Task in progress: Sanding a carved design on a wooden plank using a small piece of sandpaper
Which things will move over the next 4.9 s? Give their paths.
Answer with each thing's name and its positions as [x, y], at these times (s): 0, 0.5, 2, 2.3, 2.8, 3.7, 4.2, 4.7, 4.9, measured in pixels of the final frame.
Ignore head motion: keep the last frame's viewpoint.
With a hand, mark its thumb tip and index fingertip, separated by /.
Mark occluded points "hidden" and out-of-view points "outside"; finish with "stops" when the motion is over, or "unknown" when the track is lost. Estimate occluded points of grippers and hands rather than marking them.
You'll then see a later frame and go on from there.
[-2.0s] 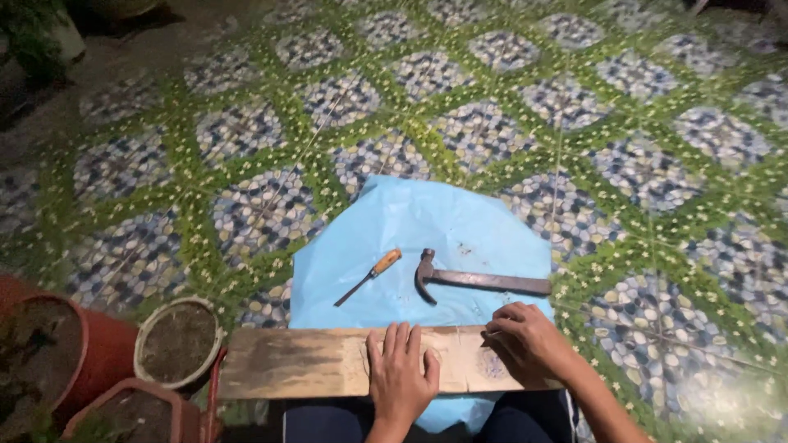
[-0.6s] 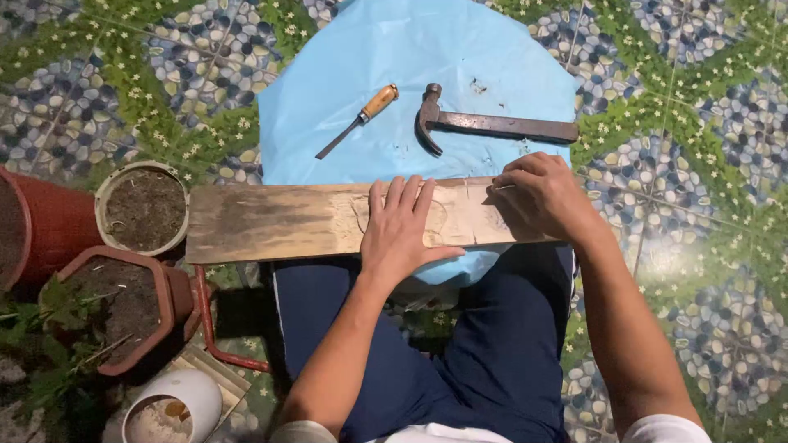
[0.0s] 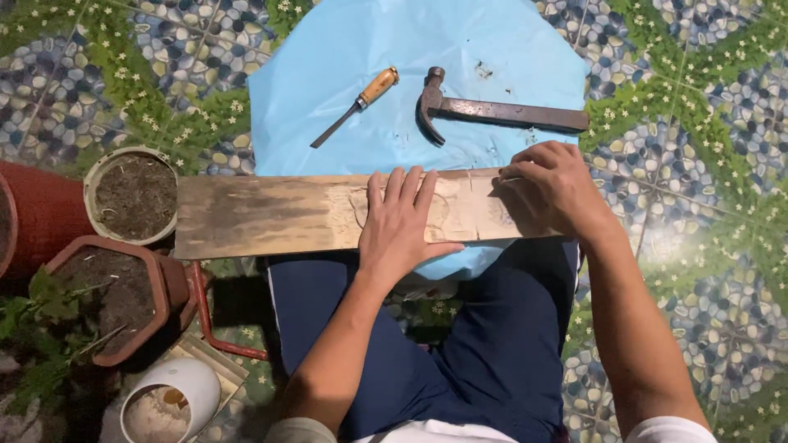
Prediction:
small folded piece of sandpaper: [508, 181] [505, 183] [502, 183] [498, 190] [493, 190] [499, 181] stops
right hand: [512, 187]/[505, 181] [508, 193]/[499, 182] [503, 191]/[496, 181] [498, 194]/[488, 185] [499, 193]/[491, 188] [505, 186]/[492, 184] [504, 189]/[492, 184] [496, 192]/[486, 184] [502, 188]/[491, 182]

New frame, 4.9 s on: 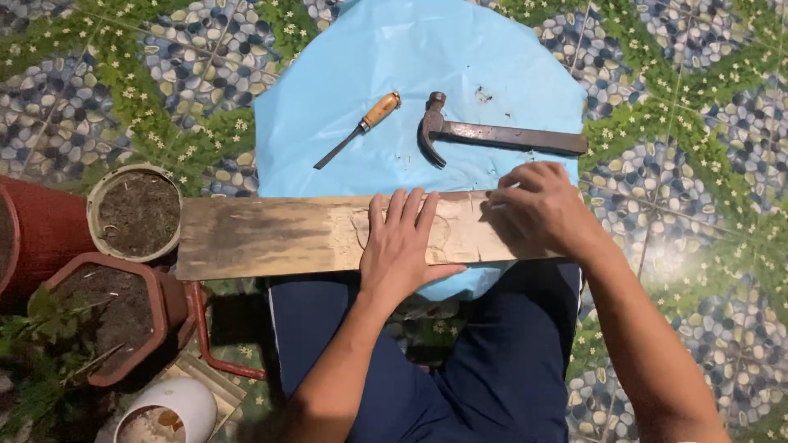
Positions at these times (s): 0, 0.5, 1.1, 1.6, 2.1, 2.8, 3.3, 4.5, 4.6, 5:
small folded piece of sandpaper: [496, 206] [503, 203] [496, 218] [496, 218] [498, 219] [498, 217] [499, 216] [508, 206] [506, 213] [513, 204]

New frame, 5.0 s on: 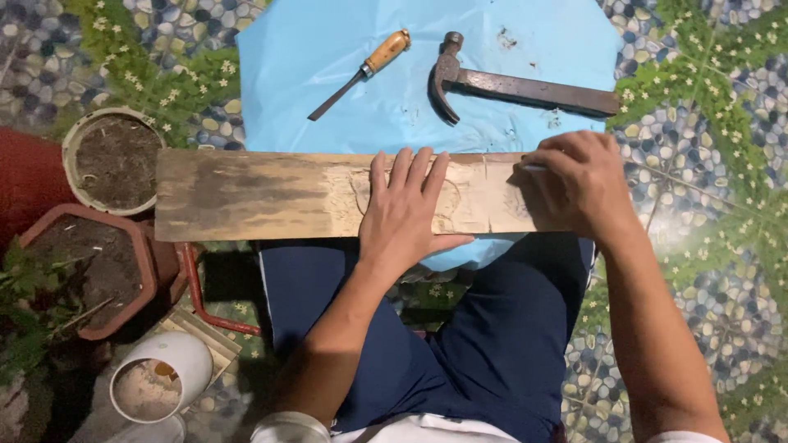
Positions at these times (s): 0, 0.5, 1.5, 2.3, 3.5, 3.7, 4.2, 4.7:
small folded piece of sandpaper: [531, 167] [529, 165] [526, 166] [530, 165] [518, 175] [513, 184] [506, 189] [519, 177]
right hand: [532, 173]/[520, 164] [530, 174]/[520, 161] [528, 171]/[518, 162] [525, 173]/[517, 165] [524, 178]/[515, 168] [520, 178]/[507, 173] [508, 190]/[500, 174] [523, 176]/[515, 166]

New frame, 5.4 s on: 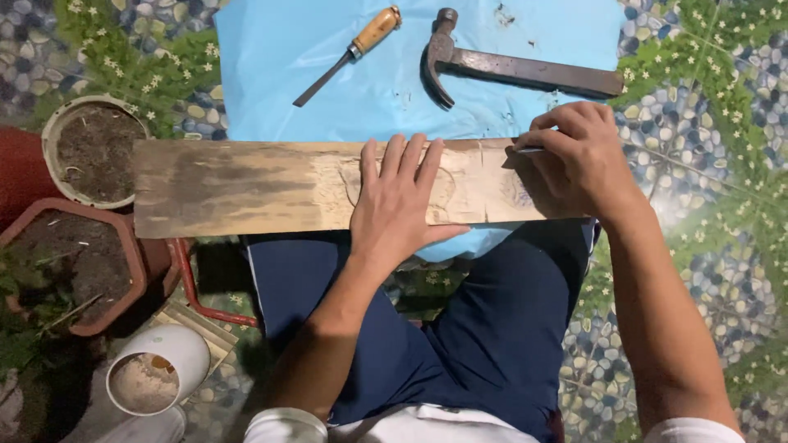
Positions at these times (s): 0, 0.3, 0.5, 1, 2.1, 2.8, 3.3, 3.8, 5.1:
small folded piece of sandpaper: [527, 150] [519, 157] [525, 149] [523, 149] [513, 170] [581, 150] [537, 153] [528, 160] [583, 144]
right hand: [526, 161]/[519, 151] [515, 166]/[508, 156] [524, 163]/[515, 149] [523, 163]/[514, 148] [520, 167]/[510, 153] [574, 146]/[572, 142] [538, 152]/[528, 148] [535, 153]/[523, 150] [586, 140]/[579, 137]

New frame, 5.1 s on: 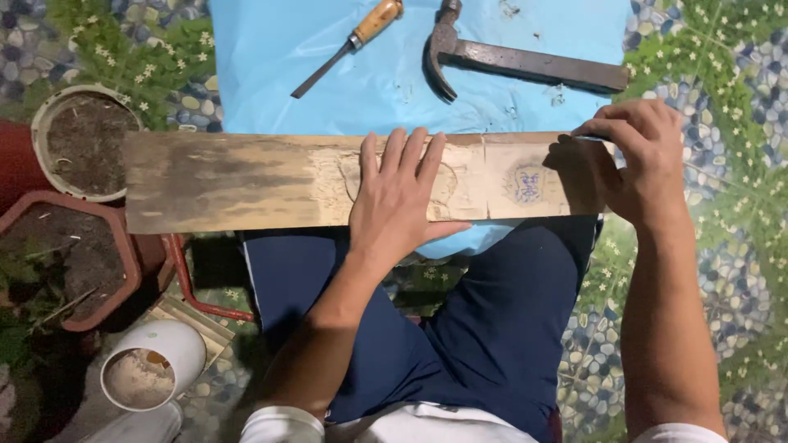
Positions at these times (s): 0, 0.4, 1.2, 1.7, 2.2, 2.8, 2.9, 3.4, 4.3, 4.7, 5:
small folded piece of sandpaper: [589, 139] [557, 149] [550, 153] [584, 146] [577, 150] [600, 153] [602, 154] [568, 157] stops
right hand: [592, 135]/[584, 132] [554, 144]/[547, 139] [548, 148]/[540, 143] [584, 141]/[575, 136] [561, 154]/[568, 143] [596, 143]/[588, 146] [595, 145]/[590, 147] [550, 157]/[558, 145] [564, 149]/[557, 142] [565, 150]/[558, 142] [552, 157]/[558, 145]

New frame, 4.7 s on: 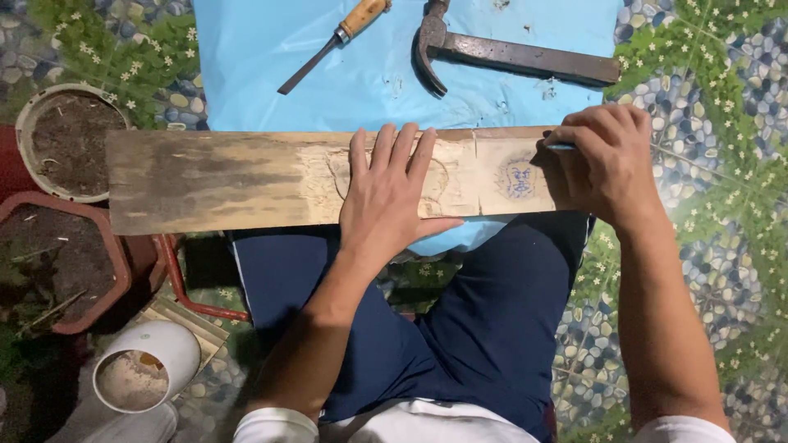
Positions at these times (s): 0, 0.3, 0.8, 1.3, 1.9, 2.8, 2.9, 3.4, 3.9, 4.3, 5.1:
small folded piece of sandpaper: [560, 146] [560, 149] [564, 149] [626, 160] [632, 182] [560, 143] [542, 143] [548, 138] [532, 144] [544, 137] [514, 148]
right hand: [555, 144]/[548, 137] [543, 151]/[548, 139] [556, 146]/[554, 140] [614, 150]/[612, 144] [621, 166]/[619, 165] [548, 143]/[551, 138] [537, 142]/[541, 138] [538, 141]/[540, 136] [532, 150]/[532, 143] [546, 145]/[542, 138] [514, 149]/[514, 140]

